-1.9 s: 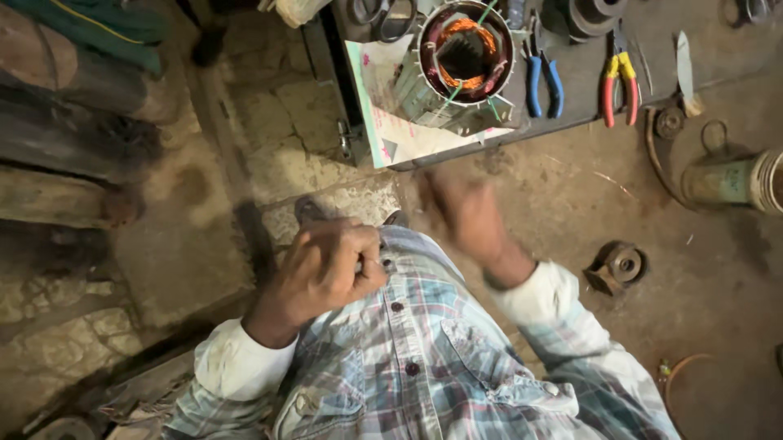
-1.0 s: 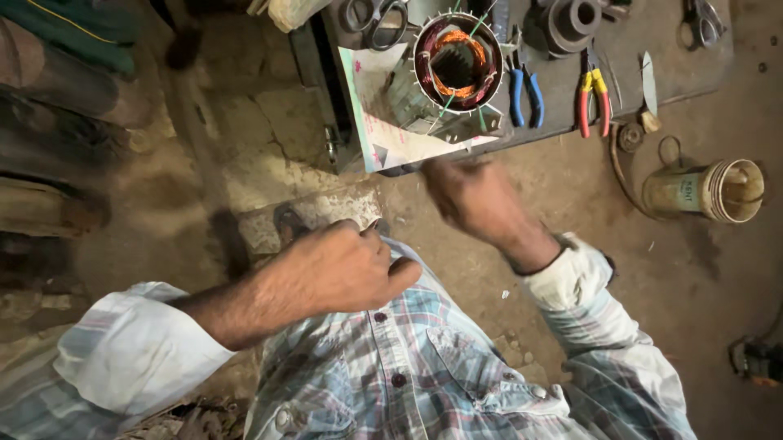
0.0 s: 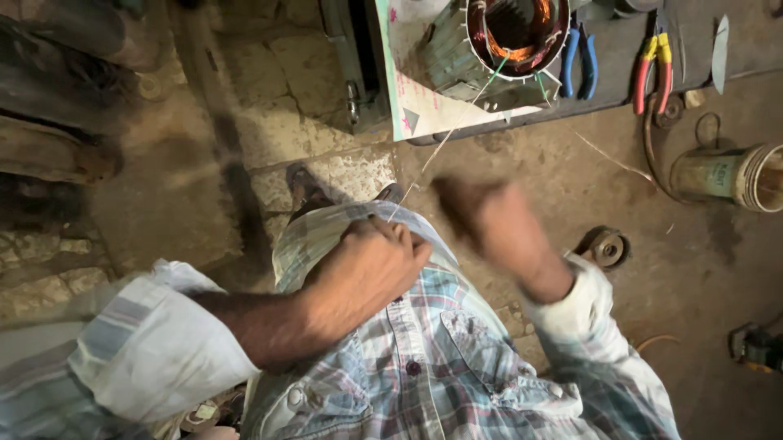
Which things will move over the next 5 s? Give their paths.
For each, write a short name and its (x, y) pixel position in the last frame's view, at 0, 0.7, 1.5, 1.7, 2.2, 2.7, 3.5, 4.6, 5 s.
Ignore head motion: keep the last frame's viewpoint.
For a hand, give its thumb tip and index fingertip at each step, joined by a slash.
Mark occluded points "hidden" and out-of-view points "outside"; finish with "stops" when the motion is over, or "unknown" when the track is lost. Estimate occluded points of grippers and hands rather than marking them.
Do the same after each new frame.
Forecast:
flat dark metal scraping blade: (445, 202) (419, 220) (426, 226) (410, 231) (465, 123) (453, 122) (458, 150) (516, 105) (413, 104)
thin copper lead wire: (428, 161) (431, 157) (418, 160) (434, 141) (405, 156) (379, 160) (410, 186) (376, 113) (376, 119)
left hand: (389, 261)/(390, 245) (391, 266)/(400, 259) (369, 259)/(369, 243) (377, 265)/(402, 239) (371, 205)/(371, 165) (327, 150)/(330, 118) (383, 264)/(378, 250) (282, 156)/(293, 143) (291, 186)/(301, 169)
right hand: (440, 207)/(436, 194) (411, 221)/(408, 216) (426, 214)/(424, 209) (419, 211)/(416, 200) (460, 142)/(423, 152) (458, 138)/(430, 152) (449, 193)/(444, 156) (502, 133)/(517, 97) (393, 133)/(413, 99)

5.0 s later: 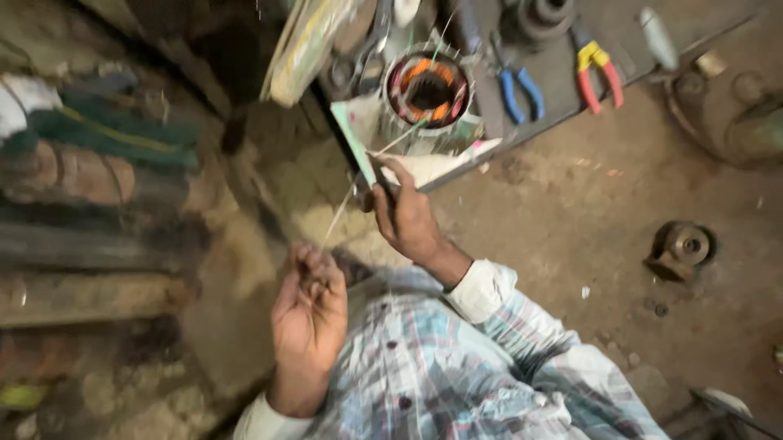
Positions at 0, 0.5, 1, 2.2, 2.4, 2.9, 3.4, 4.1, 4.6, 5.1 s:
flat dark metal scraping blade: (380, 177) (376, 191) (401, 162) (411, 158) (396, 168) (395, 181) (386, 175) (409, 138) (411, 156) (366, 224)
thin copper lead wire: (346, 199) (363, 181) (351, 198) hidden hidden hidden (361, 196) (363, 213) (364, 222) (375, 201)
left hand: (291, 270)/(296, 255) (296, 254)/(304, 245) (293, 252)/(294, 240) (322, 251)/(327, 239) (335, 249)/(352, 246) (339, 231)/(340, 238) (332, 245)/(334, 252) (343, 249)/(343, 259) (347, 259)/(346, 269) (346, 258)/(344, 267)
right hand: (372, 204)/(378, 174) (369, 206)/(370, 179) (398, 186)/(407, 149) (417, 174)/(401, 147) (407, 182)/(389, 153) (402, 193)/(383, 168) (386, 213)/(377, 164) (405, 180)/(388, 119) (418, 178)/(399, 130) (382, 228)/(353, 175)

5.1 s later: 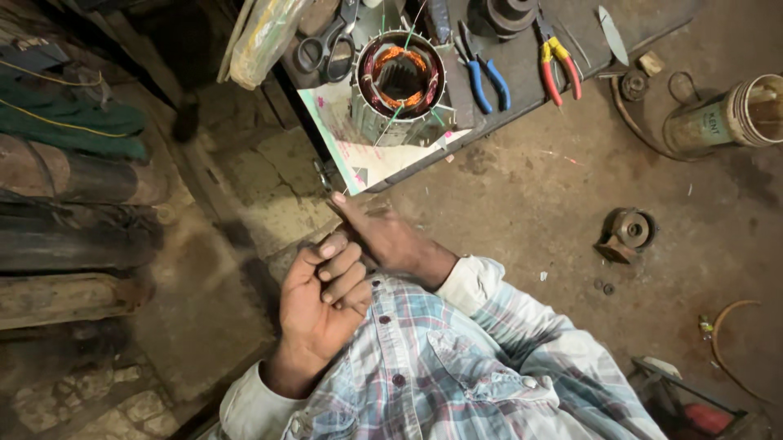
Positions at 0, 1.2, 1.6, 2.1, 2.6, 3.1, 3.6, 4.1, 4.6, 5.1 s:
flat dark metal scraping blade: (343, 214) (400, 134) (413, 166) (352, 242) (420, 153) (414, 155) (406, 147) (413, 163) (397, 167) (413, 181)
thin copper lead wire: (355, 189) (358, 222) (356, 196) (350, 207) (373, 199) (372, 202) (379, 205) (387, 208) (374, 217) (372, 225)
left hand: (325, 249)/(324, 259) (332, 289)/(337, 288) (327, 272)/(330, 273) (328, 272)/(330, 272) (355, 295)/(347, 289) (362, 299)/(347, 296) (315, 213)/(317, 204) (393, 281)/(399, 279) (365, 296)/(356, 291) (362, 305)/(353, 295)
right hand: (359, 218)/(329, 162) (409, 153)/(414, 152) (409, 203)/(397, 182) (384, 243)/(370, 224) (409, 184)/(407, 171) (415, 160)/(425, 160) (411, 169)/(395, 187) (420, 159)/(408, 164) (415, 204)/(406, 193) (423, 183)/(412, 171)

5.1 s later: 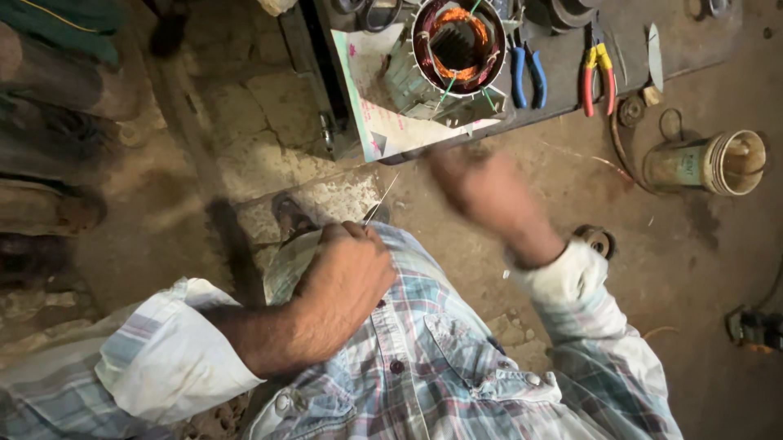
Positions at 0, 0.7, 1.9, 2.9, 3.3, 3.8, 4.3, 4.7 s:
flat dark metal scraping blade: (436, 161) (428, 149) (427, 191) (427, 145) (439, 189) (448, 204) (417, 197) (358, 177)
thin copper lead wire: (383, 198) hidden (404, 175) (398, 191) (412, 184) (412, 187) (316, 164) (315, 160)
left hand: (357, 278)/(348, 267) (323, 185)/(346, 155) (366, 288)/(354, 278) (366, 279)/(366, 267) (358, 285)/(353, 278) (352, 295)/(358, 284) (213, 177)/(230, 181) (215, 203)/(233, 223)
right hand: (445, 166)/(438, 151) (437, 163)/(417, 167) (444, 197)/(429, 183) (445, 157)/(447, 149) (444, 201)/(439, 203) (445, 217)/(441, 218) (404, 201)/(415, 197) (337, 163)/(345, 166)

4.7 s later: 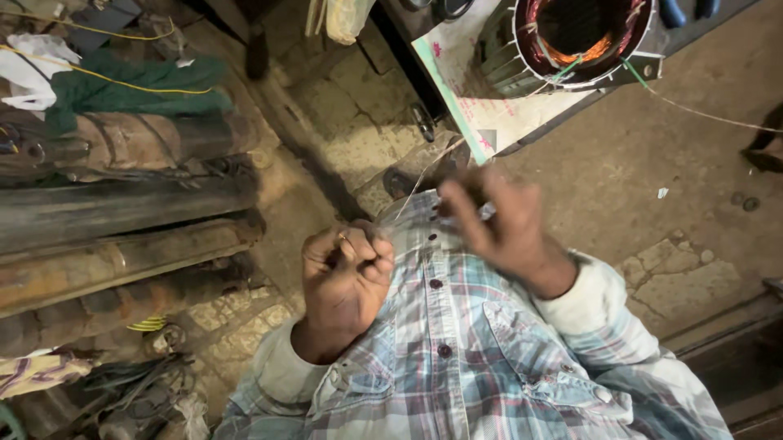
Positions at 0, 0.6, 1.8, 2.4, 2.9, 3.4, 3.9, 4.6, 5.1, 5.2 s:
flat dark metal scraping blade: (472, 186) (453, 202) (503, 132) (506, 220) (559, 140) (575, 85) (540, 160) (515, 239) (621, 55) (626, 57)
thin copper lead wire: (422, 175) (413, 193) (453, 209) (465, 216) (466, 207) (467, 198) (464, 211) (487, 181) (512, 171) (514, 168)
left hand: (348, 247)/(367, 257) (364, 257)/(359, 255) (432, 284)/(441, 280) (470, 314)/(462, 305) (442, 218)/(418, 185) (414, 257)/(421, 244) (427, 261)/(434, 250) (438, 262)/(447, 253) (513, 304)/(520, 278) (516, 307)/(526, 276)
right hand: (446, 177)/(455, 178) (429, 218)/(436, 216) (481, 178)/(489, 175) (498, 229)/(492, 215) (574, 148)/(560, 161) (579, 112)/(569, 112) (504, 181)/(513, 178) (500, 214)/(507, 217) (621, 82)/(634, 82) (615, 71)/(627, 66)

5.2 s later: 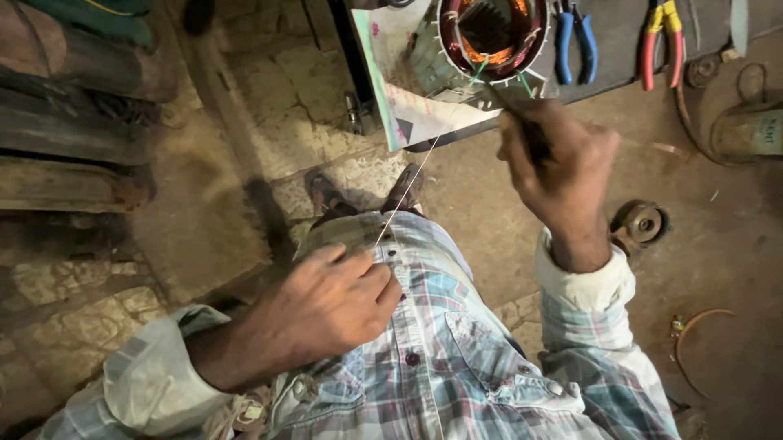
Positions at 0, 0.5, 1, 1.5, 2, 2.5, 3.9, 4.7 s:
flat dark metal scraping blade: (510, 110) (432, 213) (581, 163) hidden hidden hidden hidden hidden
motor stator with copper windings: (485, 34) (485, 34) (485, 34) (485, 34) (490, 19) (487, 29) (459, 35) (449, 40)
thin copper lead wire: (410, 186) (416, 173) (326, 200) (326, 200) hidden hidden hidden hidden
left hand: (375, 311)/(391, 282) (365, 304)/(381, 283) (210, 188)/(190, 154) (407, 69)/(403, 8) (506, 89)/outside (507, 97)/outside (384, 12)/outside (340, 4)/outside
right hand: (501, 119)/(510, 117) (444, 206)/(442, 202) (575, 175)/(570, 176) (552, 56)/(562, 11) (535, 38)/outside (540, 80)/(520, 48) (464, 80)/outside (470, 61)/outside

